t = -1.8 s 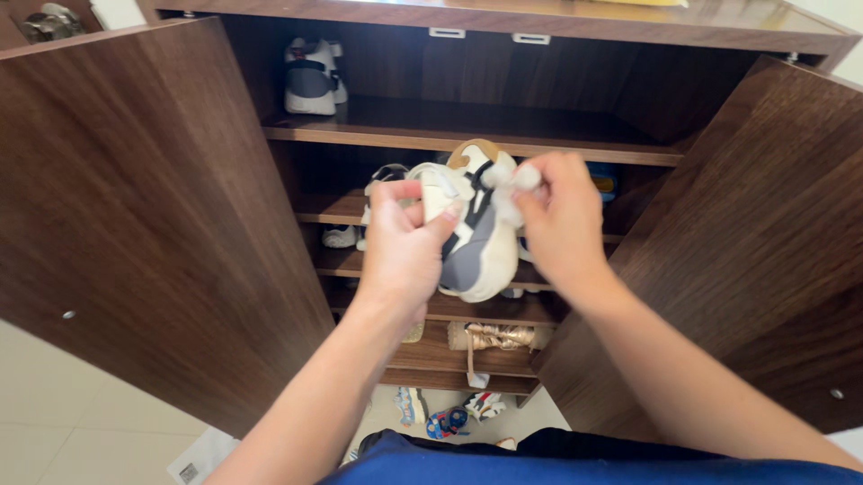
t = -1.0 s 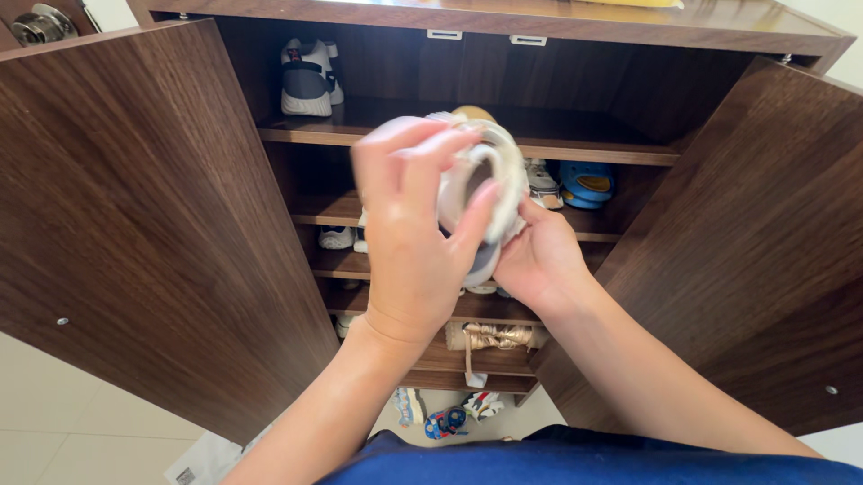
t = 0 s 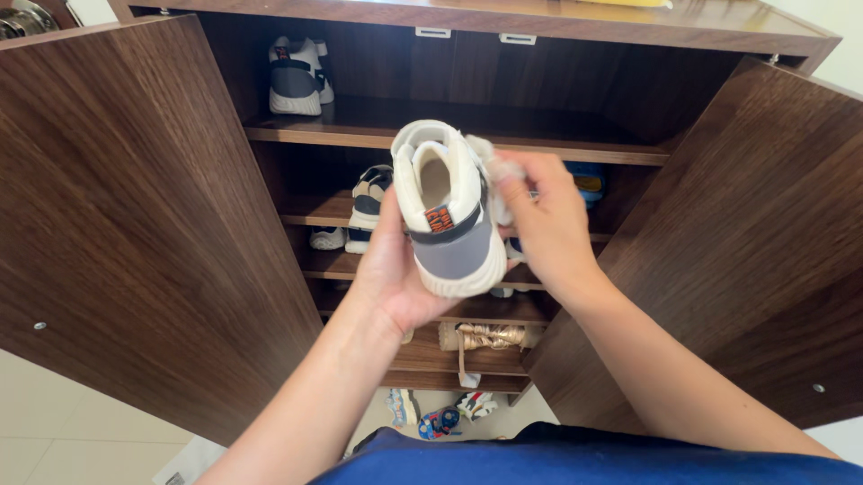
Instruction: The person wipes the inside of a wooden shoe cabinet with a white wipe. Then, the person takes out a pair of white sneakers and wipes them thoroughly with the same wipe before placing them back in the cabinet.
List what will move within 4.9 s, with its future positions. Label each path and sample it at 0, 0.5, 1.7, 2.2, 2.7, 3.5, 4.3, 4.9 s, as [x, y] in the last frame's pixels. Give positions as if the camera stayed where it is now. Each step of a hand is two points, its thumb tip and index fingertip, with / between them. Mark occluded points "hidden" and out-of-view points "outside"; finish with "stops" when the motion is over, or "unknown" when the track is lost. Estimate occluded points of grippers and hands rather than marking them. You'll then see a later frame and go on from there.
white and grey sneaker: [446, 209] [418, 192] [417, 195] [439, 194] [429, 192] [450, 232] [482, 254] [491, 244]
crumpled white wipe: [496, 172] [472, 199] [485, 209] [500, 205] [498, 194] [533, 143] [500, 166] [499, 135]
left hand: [401, 164]/[479, 173] [381, 172]/[446, 159] [367, 207]/[432, 182] [409, 187]/[463, 179] [424, 187]/[465, 183] [437, 207]/[507, 223] [459, 187]/[476, 224] [460, 170]/[465, 212]
right hand: [500, 176]/[497, 165] [480, 214]/[479, 195] [473, 222]/[480, 211] [500, 202]/[505, 194] [487, 189]/[493, 179] [522, 145]/[531, 141] [503, 173]/[505, 161] [507, 138]/[517, 130]

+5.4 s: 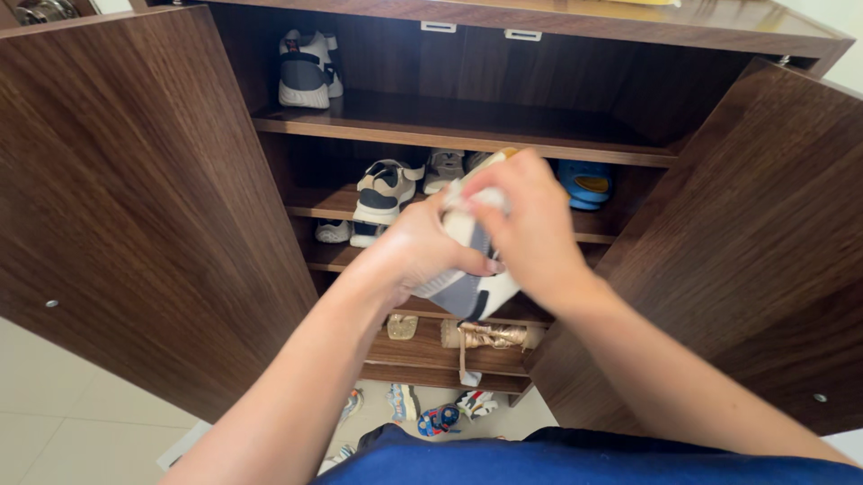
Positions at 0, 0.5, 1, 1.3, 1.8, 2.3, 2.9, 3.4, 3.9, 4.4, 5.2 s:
white and grey sneaker: [472, 253] [481, 252] [469, 245] [481, 250] [485, 251] [482, 236] [477, 240] [484, 247] [481, 263] [473, 258] [487, 236]
crumpled white wipe: [476, 199] [491, 189] [476, 196] [492, 177] [493, 183] [511, 157] [489, 203] [500, 183] [489, 213] [470, 223] [525, 147]
left hand: [494, 276]/[465, 199] [496, 279]/[442, 190] [484, 264]/[473, 215] [489, 271]/[466, 214] [496, 254]/[477, 215] [487, 239]/[457, 210] [486, 245]/[435, 197] [489, 251]/[441, 205] [487, 266]/[428, 206] [488, 254]/[418, 201] [481, 236]/[463, 197]
right hand: [472, 208]/[477, 196] [487, 199]/[490, 189] [481, 198]/[485, 187] [488, 174]/[495, 168] [488, 178]/[496, 172] [505, 163]/[514, 129] [486, 209]/[473, 187] [502, 185]/[500, 172] [494, 222]/[490, 198] [467, 232]/[469, 210] [514, 148]/[529, 136]

